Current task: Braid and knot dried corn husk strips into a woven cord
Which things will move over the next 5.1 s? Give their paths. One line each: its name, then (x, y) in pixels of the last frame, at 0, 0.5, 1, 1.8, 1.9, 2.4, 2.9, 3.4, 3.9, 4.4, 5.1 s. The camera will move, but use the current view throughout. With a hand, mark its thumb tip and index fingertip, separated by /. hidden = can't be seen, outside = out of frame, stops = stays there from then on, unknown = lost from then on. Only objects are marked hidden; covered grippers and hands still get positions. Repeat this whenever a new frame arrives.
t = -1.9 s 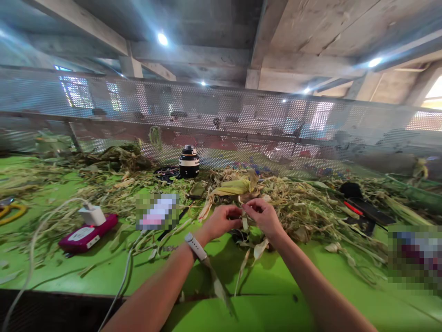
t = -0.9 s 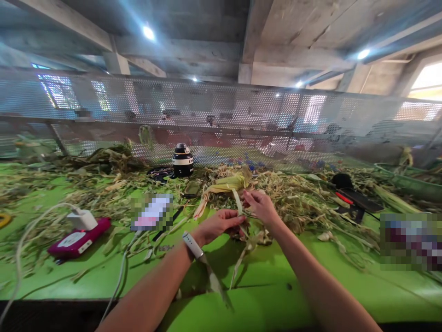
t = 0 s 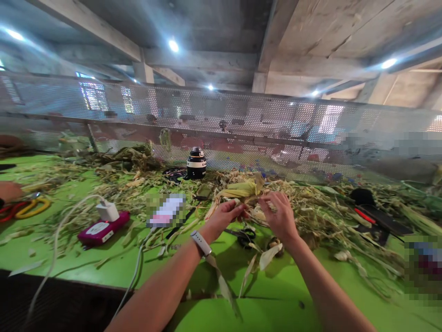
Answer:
braided corn husk strips: (249, 203) (246, 203) (239, 200) (241, 205) (241, 206) (237, 205) (246, 211) (247, 213) (248, 214) (249, 216) (249, 211)
left hand: (248, 208)/(246, 213) (244, 204)/(243, 208) (240, 200)/(241, 200) (247, 205)/(247, 204) (245, 204)/(246, 203) (242, 201)/(241, 203) (256, 220)/(248, 224) (256, 222)/(251, 231) (259, 226)/(250, 239) (256, 222)/(253, 238) (256, 222)/(253, 232)
right hand: (258, 202)/(257, 203) (250, 209)/(249, 217) (257, 204)/(257, 201) (236, 223)/(243, 229) (236, 226)/(241, 232) (232, 231)/(240, 237) (251, 205)/(255, 216) (247, 211)/(247, 212) (246, 214)/(249, 215) (248, 207)/(246, 211) (251, 206)/(252, 213)

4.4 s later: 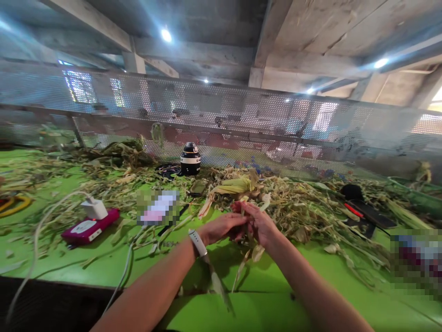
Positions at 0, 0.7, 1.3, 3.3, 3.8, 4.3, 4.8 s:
braided corn husk strips: (243, 212) (243, 208) (244, 206) (233, 202) (234, 200) stops
left hand: (250, 219)/(247, 234) (250, 218)/(247, 228) (248, 213)/(249, 219) (232, 203)/(233, 203) (237, 201)/(234, 204) (241, 204)/(239, 202) (243, 209)/(241, 205)
right hand: (242, 203)/(240, 207) (245, 202)/(246, 209) (247, 200)/(246, 206) (238, 211)/(239, 213) (239, 210)/(235, 211) (242, 209)/(239, 210) (243, 204)/(245, 207)

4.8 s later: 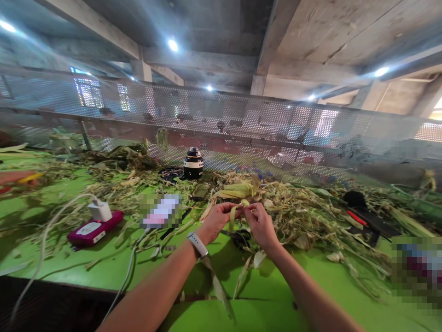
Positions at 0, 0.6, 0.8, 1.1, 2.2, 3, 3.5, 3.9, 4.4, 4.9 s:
braided corn husk strips: (239, 207) (232, 206) (234, 211) (242, 217) (243, 213) (246, 211) (234, 207) (233, 208) (243, 208) (244, 205)
left hand: (245, 214)/(243, 210) (237, 205)/(233, 202) (239, 210)/(238, 207) (245, 218)/(245, 213) (243, 213)/(239, 209) (248, 216)/(245, 216) (238, 205)/(235, 204) (233, 207)/(233, 205) (245, 216)/(240, 217) (239, 208)/(237, 206)
right hand: (245, 209)/(247, 212) (240, 217)/(241, 219) (242, 214)/(239, 215) (247, 208)/(245, 212) (246, 215)/(247, 207) (250, 203)/(248, 210) (237, 214)/(243, 212) (236, 219)/(237, 224) (248, 207)/(250, 210) (251, 213)/(246, 207)

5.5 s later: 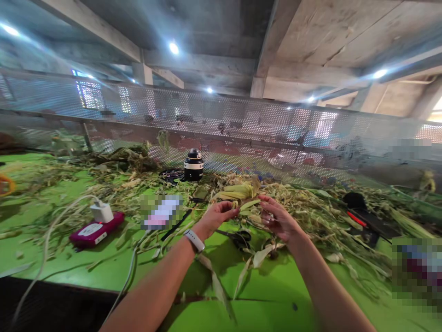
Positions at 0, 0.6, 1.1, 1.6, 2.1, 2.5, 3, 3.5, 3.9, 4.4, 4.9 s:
braided corn husk strips: (245, 207) (245, 208) (248, 211) (245, 213) (241, 218) (242, 212) (245, 214) (247, 220) (251, 224) (249, 224) (246, 215)
left hand: (241, 213)/(237, 212) (240, 211)/(237, 212) (244, 214)/(241, 215) (244, 216)/(233, 214) (246, 219)/(234, 215) (246, 222)/(240, 221) (243, 223)/(243, 222) (253, 232)/(246, 234) (259, 248)/(263, 254) (257, 238)/(255, 250) (248, 214)/(246, 225)
right hand: (261, 205)/(261, 200) (259, 212)/(262, 208) (252, 208)/(259, 213) (249, 206)/(249, 212) (240, 218)/(243, 226) (241, 212)/(246, 210) (244, 215)/(247, 220) (246, 211)/(248, 216) (248, 208)/(250, 213) (245, 209)/(248, 215) (248, 206)/(253, 217)

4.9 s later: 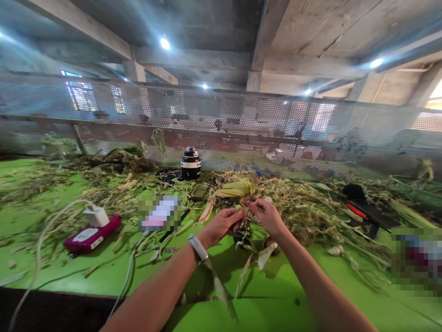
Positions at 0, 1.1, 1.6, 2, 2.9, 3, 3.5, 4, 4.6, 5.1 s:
braided corn husk strips: (245, 212) (237, 205) (235, 206) (240, 207) (245, 209) (247, 211) (250, 209) (241, 217) (245, 218) (246, 227)
left hand: (247, 212)/(245, 222) (239, 203)/(242, 201) (233, 198)/(232, 199) (245, 208)/(239, 209) (252, 220)/(246, 226) (253, 224)/(246, 230) (253, 229)/(243, 232) (251, 230)/(243, 232) (252, 227)/(249, 235) (253, 238)/(247, 249)
right hand: (247, 203)/(253, 214) (237, 216)/(240, 223) (239, 219)/(241, 223) (245, 213)/(241, 213) (245, 204)/(252, 218) (247, 204)/(254, 216) (241, 211)/(241, 210) (241, 221)/(242, 214) (245, 210)/(248, 215) (242, 211)/(244, 216)

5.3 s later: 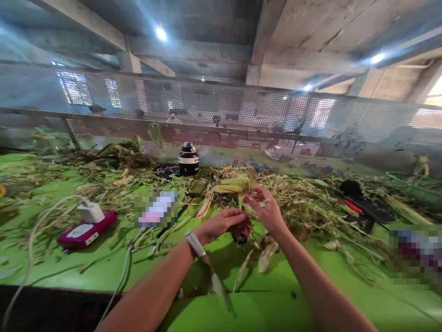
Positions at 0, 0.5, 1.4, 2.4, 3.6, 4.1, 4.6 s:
left hand: (248, 216)/(249, 226) (245, 210)/(246, 219) (239, 201)/(242, 199) (237, 200)/(237, 206) (245, 207)/(238, 210) (241, 202)/(235, 204) (248, 211)/(242, 215)
right hand: (248, 197)/(249, 193) (253, 195)/(253, 204) (236, 213)/(239, 219) (245, 200)/(243, 209) (248, 202)/(250, 219) (251, 199)/(253, 214) (243, 200)/(241, 209)

